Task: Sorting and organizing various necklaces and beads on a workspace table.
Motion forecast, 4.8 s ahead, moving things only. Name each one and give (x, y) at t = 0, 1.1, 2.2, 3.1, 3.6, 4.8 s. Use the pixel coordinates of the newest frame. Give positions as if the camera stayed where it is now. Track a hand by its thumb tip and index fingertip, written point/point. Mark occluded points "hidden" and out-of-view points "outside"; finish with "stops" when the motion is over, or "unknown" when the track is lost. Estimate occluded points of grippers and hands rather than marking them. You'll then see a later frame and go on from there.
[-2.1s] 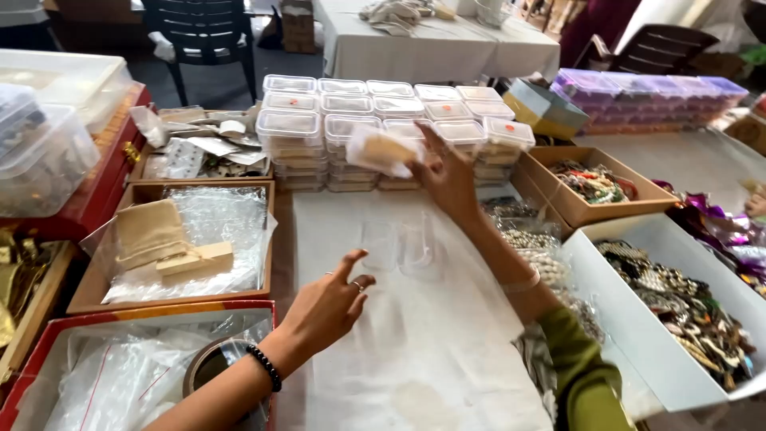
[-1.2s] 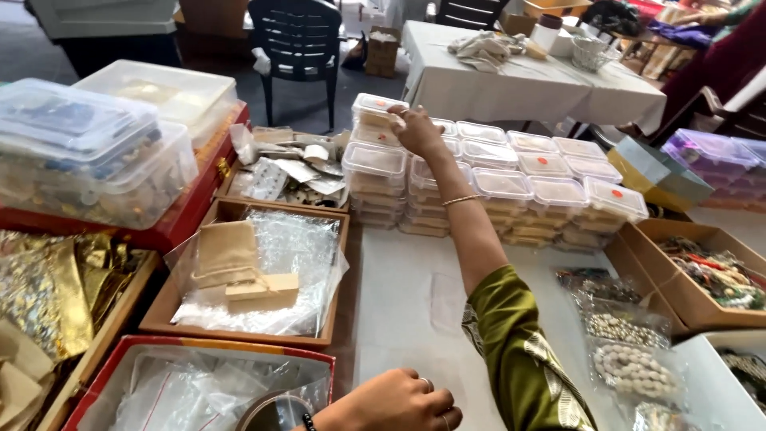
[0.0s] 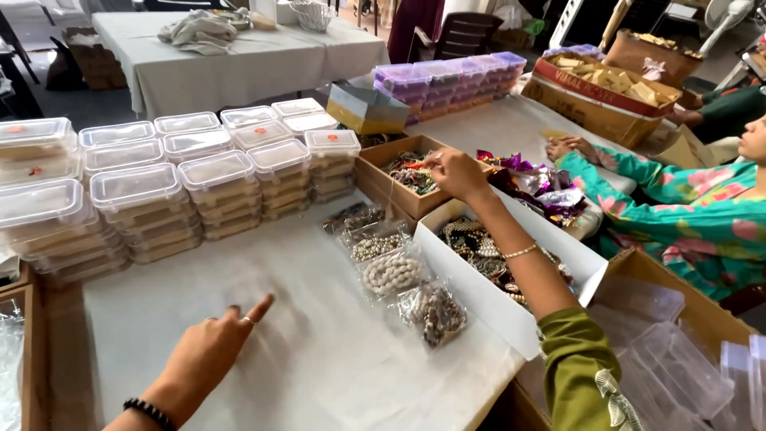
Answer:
open empty clear container: hidden (127, 307) (105, 331) stops
tangled multicolored necklace bunch: (414, 171) (414, 171) (421, 159) (457, 134) (448, 103) (241, 305)
left hand: (233, 341)/(265, 292) (173, 309)/(182, 286) (171, 312)/(181, 288) (389, 167)/(385, 165) (377, 152)/(385, 147) (181, 239)/(208, 229)
right hand: (437, 165)/(430, 163) (425, 25)/(423, 33) (430, 162)/(432, 143) (482, 123)/(472, 118) (487, 90)/(463, 82) (240, 309)/(204, 281)

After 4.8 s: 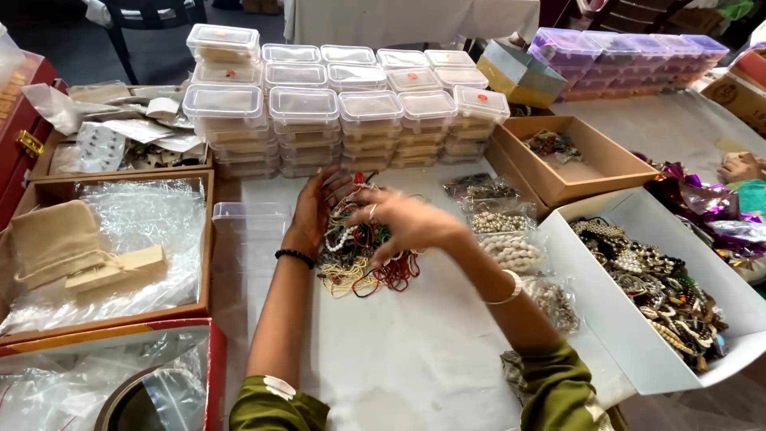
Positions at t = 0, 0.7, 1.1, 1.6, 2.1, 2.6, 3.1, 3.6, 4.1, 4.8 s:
tangled multicolored necklace bunch: (365, 245) (380, 217) (391, 219) (407, 210) (392, 203) stops
thin dark red bead string: hidden hidden hidden hidden (229, 327) (242, 337) stops
thin dark red bead string: hidden hidden hidden hidden hidden (356, 257) (413, 220) (361, 351) stops
bunch of dark red bead strings: (393, 271) (397, 243) (402, 251) (402, 251) (391, 259) (393, 262) (395, 267) (389, 260) (499, 125) (433, 331)
left hand: (319, 168)/(339, 165) (325, 173)/(333, 167) (322, 181)/(328, 168) (314, 133)/(333, 110) (303, 273)/(303, 260) (323, 328)/(321, 293) (379, 344)/(324, 272) (348, 327)/(347, 318) (328, 331)/(311, 335) (360, 363)/(345, 358)
right hand: (367, 249)/(346, 214) (417, 163)/(412, 125) (399, 184)/(384, 173) (452, 160)/(445, 147) (388, 241)/(380, 230) (367, 287)/(368, 275) (429, 268)/(415, 266) (388, 250)/(393, 243) (541, 139)/(525, 136) (412, 324)/(417, 303)

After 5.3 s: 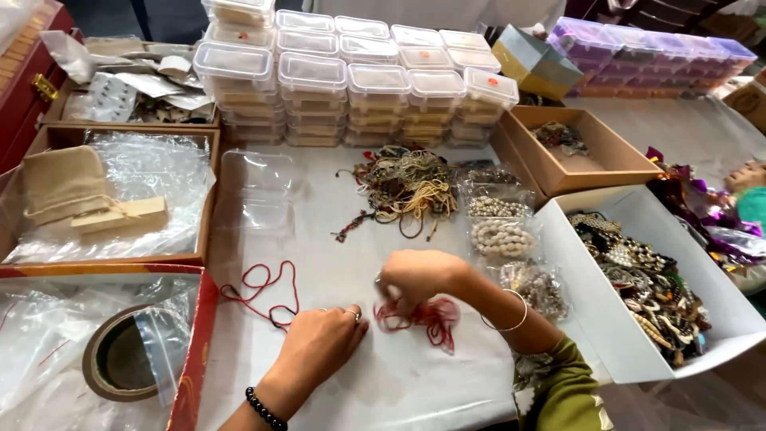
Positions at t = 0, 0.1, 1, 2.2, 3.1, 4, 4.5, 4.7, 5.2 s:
bunch of dark red bead strings: (419, 317) (418, 314) (619, 240) stops
short red and black beaded strand: (352, 225) (352, 225) (355, 230) (425, 353) stops
golden yellow bead necklace: hidden hidden hidden (394, 190) (397, 186) (341, 346) (346, 325) (337, 338) (339, 360)
white bead necklace: hidden hidden hidden hidden hidden (392, 182) (359, 313) (349, 346) (345, 352)
bright red bead necklace: hidden hidden hidden hidden hidden hidden hidden (380, 196) (430, 146)
left hand: (365, 323)/(345, 328) (365, 323)/(343, 328) (334, 278)/(340, 253) (381, 334)/(398, 318) (359, 294)/(342, 257) (341, 289)/(339, 278) (337, 272)/(353, 261) (330, 277)/(357, 277) (333, 284)/(329, 268)
right hand: (407, 316)/(393, 301) (423, 301)/(407, 291) (378, 238)/(359, 217) (387, 194)/(390, 189) (416, 171)/(412, 171) (397, 177)/(392, 174) (391, 211)/(382, 205) (389, 205)/(398, 207) (455, 131)/(447, 133)

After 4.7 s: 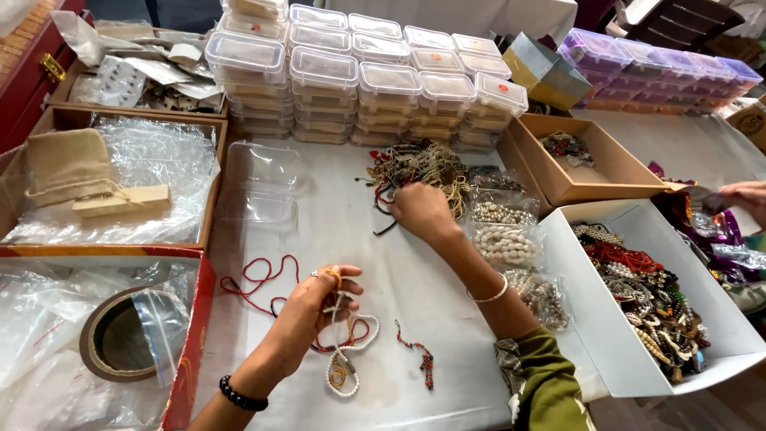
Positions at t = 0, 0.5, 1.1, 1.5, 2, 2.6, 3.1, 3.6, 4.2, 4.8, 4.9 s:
tangled multicolored necklace bunch: (416, 171) (416, 171) (416, 171) (416, 171) (431, 180) (414, 174) (434, 192) (441, 196) stops
golden yellow bead necklace: (336, 335) (340, 359) (324, 327) stops
bright red bead necklace: (384, 198) (438, 150) (372, 311) (370, 324) stops
cream cord necklace: hidden hidden hidden hidden hidden hidden hidden hidden (456, 137) (449, 192) (409, 267)
left hand: (332, 274)/(359, 276) (334, 282)/(331, 266) (357, 296)/(342, 269) (359, 323)/(347, 311) (349, 324)/(338, 318) (323, 351)/(334, 327) (298, 320)/(306, 308) (282, 299)/(286, 288) (288, 309)/(295, 303) (292, 313)/(301, 303) (293, 313)/(301, 303)
right hand: (393, 206)/(402, 209) (465, 136)/(456, 138) (406, 182)/(402, 181) (462, 142)/(466, 138) (565, 108)/(561, 106) (502, 118)/(520, 106) (443, 137)/(436, 130) (506, 110)/(516, 109) (470, 112)/(472, 110) (484, 138)/(460, 128) (440, 144)/(443, 134)

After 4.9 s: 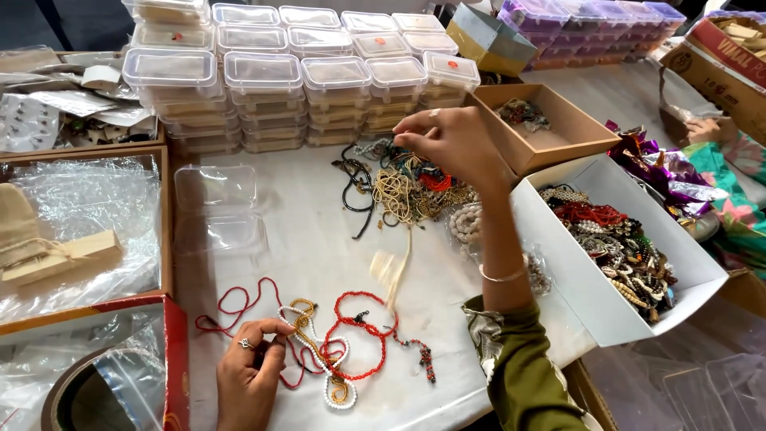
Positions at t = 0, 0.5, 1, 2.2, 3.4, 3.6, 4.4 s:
cream cord necklace: (390, 269) (384, 317) stops
yellow and orange tasseled cords: hidden (423, 133) (434, 133) (440, 137) (461, 130) (458, 129) (389, 205)
dark cord with black pendant: hidden hidden hidden hidden hidden (406, 132) (414, 151)
left hand: (279, 344)/(286, 331) (278, 344)/(287, 333) (281, 343)/(288, 334) (277, 346)/(286, 334) (408, 137)/(413, 125) (395, 143)/(391, 109) (387, 133)/(387, 114)
right hand: (399, 141)/(400, 129) (438, 98)/(438, 90) (464, 83)/(461, 77) (466, 89)/(462, 89) (517, 76)/(516, 71) (516, 76)/(517, 70) (412, 143)/(419, 125)

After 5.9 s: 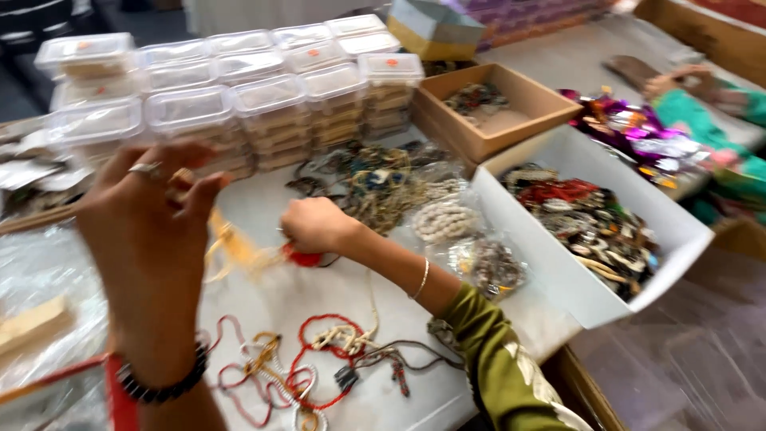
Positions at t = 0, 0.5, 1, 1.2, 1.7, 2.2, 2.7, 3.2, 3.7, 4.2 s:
yellow and orange tasseled cords: (257, 249) (307, 246) (219, 209) (230, 221) (174, 204) (231, 237) (245, 291) (277, 293) stops
thin tan cord necklace: hidden hidden hidden (274, 185) (261, 177) (300, 170) (292, 200) (302, 196) (306, 187) (305, 188)
left hand: (223, 170)/(210, 143) (274, 214)/(260, 174) (192, 179)/(194, 160) (172, 177)/(173, 155) (105, 167)/(103, 152) (210, 193)/(212, 177) (244, 240)/(243, 219) (309, 214)/(300, 206) (299, 199)/(299, 189) (298, 191)/(303, 183)
right hand: (298, 244)/(298, 239) (281, 195)/(269, 183) (294, 217)/(262, 173) (295, 192)/(288, 181) (311, 187)/(304, 179) (306, 163)/(299, 154) (301, 178)/(294, 168) (293, 177)/(295, 167) (305, 159)/(309, 149) (302, 162)/(304, 152)

